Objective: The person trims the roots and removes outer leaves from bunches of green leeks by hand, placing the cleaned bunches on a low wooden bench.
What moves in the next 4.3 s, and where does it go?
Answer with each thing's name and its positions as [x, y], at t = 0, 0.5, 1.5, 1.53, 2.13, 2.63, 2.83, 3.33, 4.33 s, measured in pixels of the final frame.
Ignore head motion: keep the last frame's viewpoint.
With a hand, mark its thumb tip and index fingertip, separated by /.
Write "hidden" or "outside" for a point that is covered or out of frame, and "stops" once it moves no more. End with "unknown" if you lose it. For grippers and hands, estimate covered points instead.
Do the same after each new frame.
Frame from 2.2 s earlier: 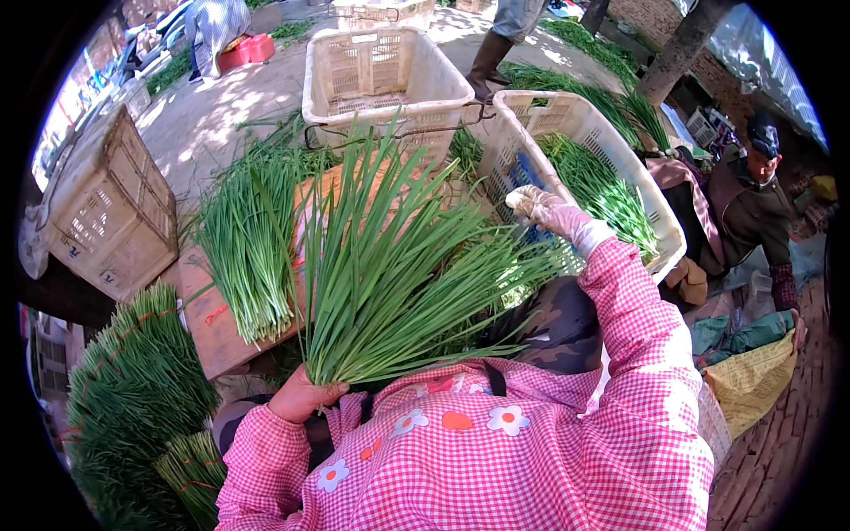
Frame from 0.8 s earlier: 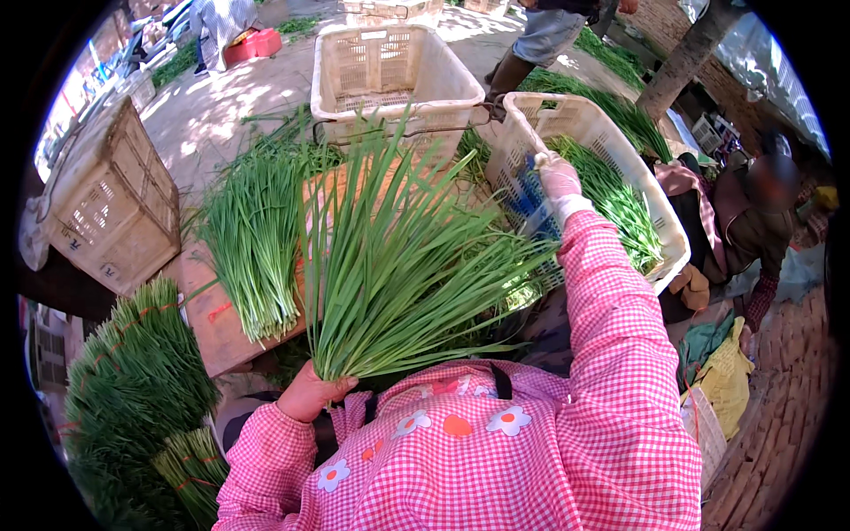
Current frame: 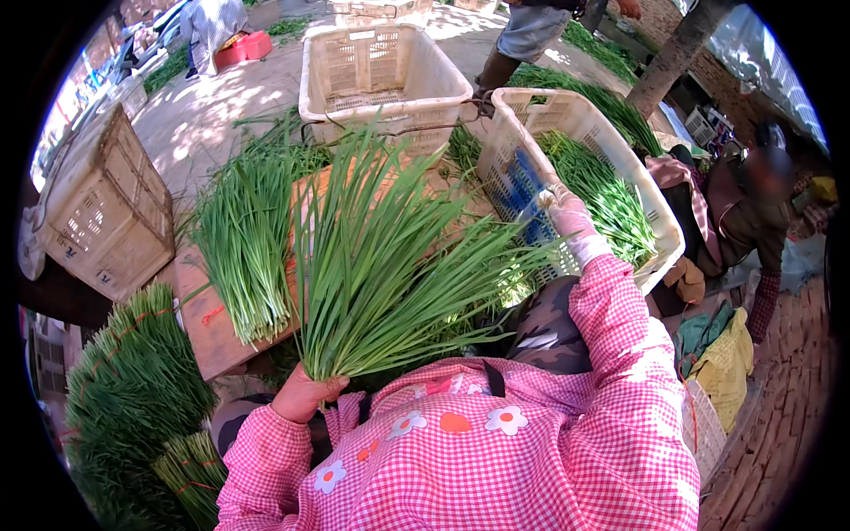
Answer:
bunch of green leeks: [379, 281] [374, 279] [392, 287] [393, 284] [398, 287] [395, 287] [394, 285] [408, 285] [391, 264]
left hand: [347, 378]/[345, 370] [344, 380]/[339, 370] [351, 391]/[356, 369] [352, 390]/[357, 368] [358, 393]/[364, 374] [360, 394]/[365, 375] [359, 393]/[366, 374] [362, 392]/[369, 375] [355, 370]/[355, 363]
right hand: [539, 195]/[540, 192] [520, 264]/[523, 253] [538, 188]/[534, 203] [538, 191]/[534, 208] [535, 199]/[533, 206] [511, 209]/[509, 213] [510, 235]/[510, 205] [517, 175]/[514, 176] [534, 118]/[525, 117]

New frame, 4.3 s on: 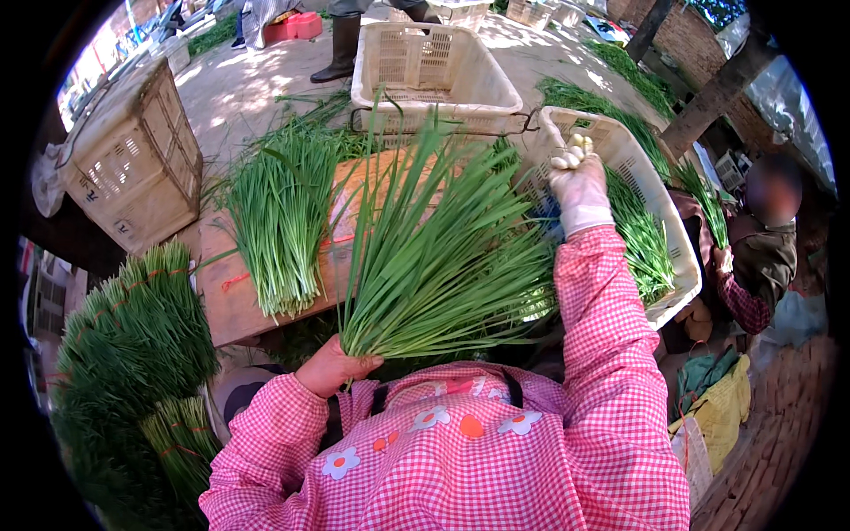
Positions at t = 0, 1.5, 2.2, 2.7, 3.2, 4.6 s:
bunch of green leeks: [432, 259] [394, 228] [417, 235] [412, 241] [408, 240] [428, 210]
left hand: [379, 358]/[380, 351] [373, 339]/[368, 334] [375, 352]/[376, 329] [369, 349]/[364, 341] [369, 344]/[366, 334] [417, 305]/[398, 273]
right hand: [585, 141]/[577, 139] [561, 206]/[563, 194] [524, 202]/[527, 195] [584, 184]/[588, 180] [524, 228]/[524, 217] [412, 281]/[390, 266]

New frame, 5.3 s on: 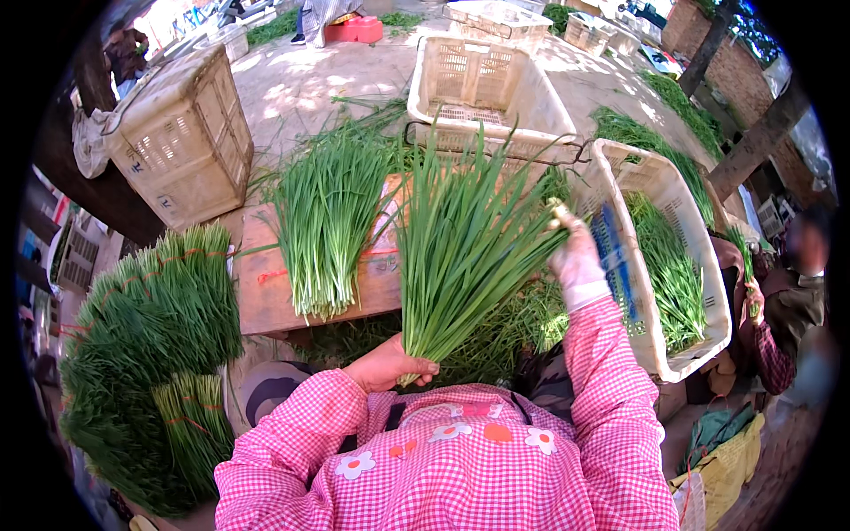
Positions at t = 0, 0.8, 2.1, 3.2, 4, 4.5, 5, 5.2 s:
bunch of green leeks: [458, 259] [456, 242] [388, 238] [413, 231] [455, 268] [464, 273] [476, 308] [470, 296]
left hand: [437, 368]/[441, 351] [450, 349]/[448, 329] [446, 313]/[446, 287] [416, 327]/[411, 300] [409, 340]/[407, 309] [409, 341]/[408, 308] [408, 350]/[412, 314] unknown
right hand: [566, 209]/[559, 206] [451, 298]/[440, 296] [442, 325]/[448, 294] [438, 263]/[439, 211] [514, 268]/[525, 228] [583, 219]/[574, 211] [532, 265]/[536, 234] [526, 270]/[529, 247]

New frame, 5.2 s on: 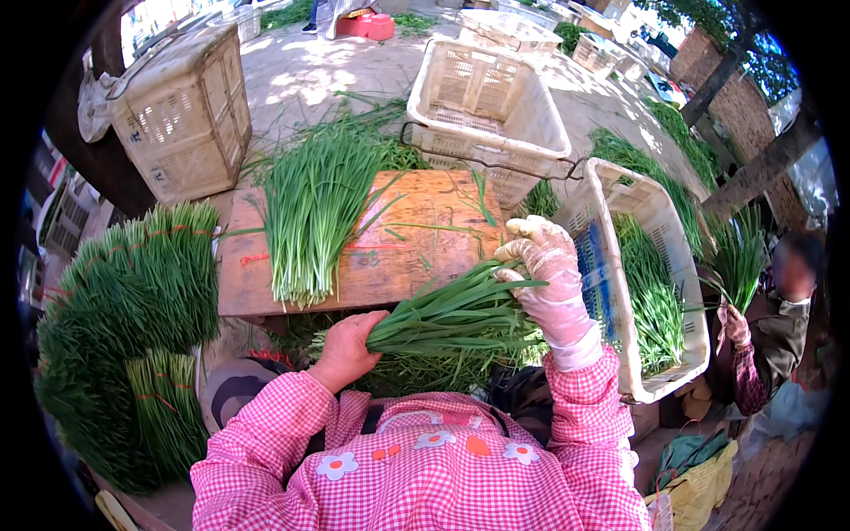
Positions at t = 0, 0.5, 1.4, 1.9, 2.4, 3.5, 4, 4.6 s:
bunch of green leeks: [446, 298] [434, 266] [397, 248] [411, 251] [422, 257] [314, 197] hidden hidden
right hand: [504, 276]/[509, 253] [568, 224]/[562, 215] [551, 230]/[534, 226] [545, 224]/[533, 228] [528, 237]/[531, 226] [395, 292]/[390, 290] [438, 281]/[437, 279] [642, 364]/[646, 364]

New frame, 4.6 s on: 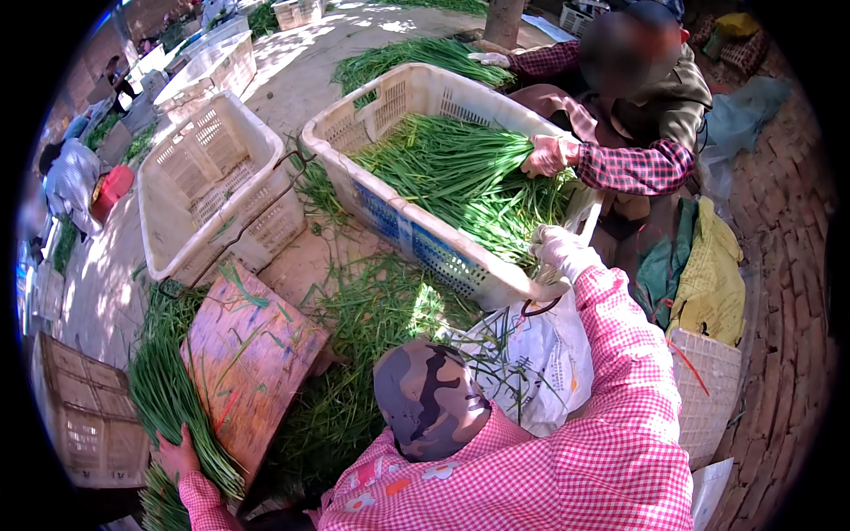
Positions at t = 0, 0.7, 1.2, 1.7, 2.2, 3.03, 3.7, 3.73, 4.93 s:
bunch of green leeks: hidden [472, 227] [472, 220] [524, 237] [516, 233] [220, 271] [244, 376] [249, 369] [118, 340]
left hand: [181, 430]/[154, 432] [180, 445]/[153, 446] [180, 443]/[155, 446] [180, 433]/[154, 432] [159, 427]/[128, 425] [288, 379]/[296, 355] [301, 401]/[309, 381] [298, 403]/[308, 382] [204, 423]/[147, 365]
right hand: [530, 249]/[536, 241] [503, 269]/[524, 253] [504, 259]/[517, 249] [577, 278]/[585, 228] [568, 286]/[573, 224] [313, 334]/[328, 252] [337, 449]/[302, 387] [337, 447]/[299, 389] [164, 400]/[152, 370]

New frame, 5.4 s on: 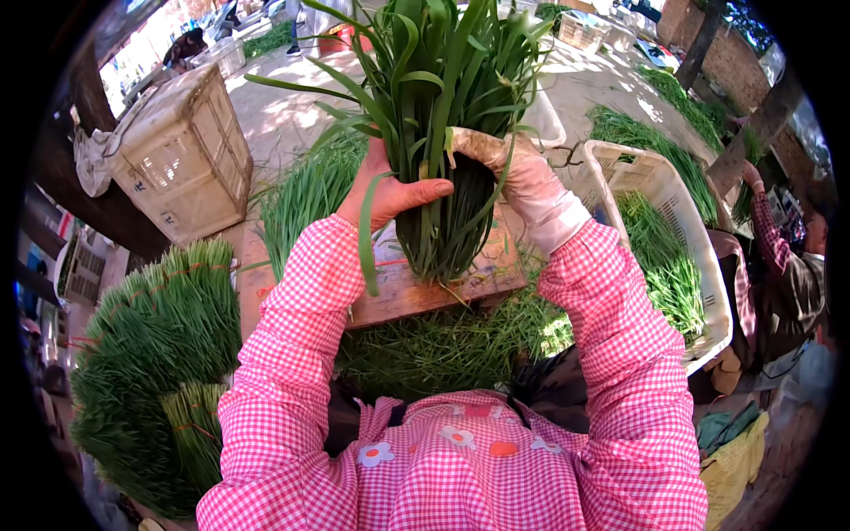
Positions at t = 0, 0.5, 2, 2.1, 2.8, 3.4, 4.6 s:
bunch of green leeks: [441, 139] [445, 123] [302, 258] [295, 263] [300, 276] [321, 264] [276, 284]
left hand: [449, 189]/[425, 134] [475, 196]/[460, 126] [245, 221]/[243, 175] [239, 234]/[240, 191] [262, 241]/[260, 204] [284, 230]/[291, 204] [211, 246]/[217, 214]
right hand: [463, 133]/[442, 131] [453, 89]/[438, 96] [468, 337]/[474, 321] [504, 323]/[507, 318] [441, 280]/[434, 273] [572, 348]/[570, 346] [550, 342]/[553, 322]

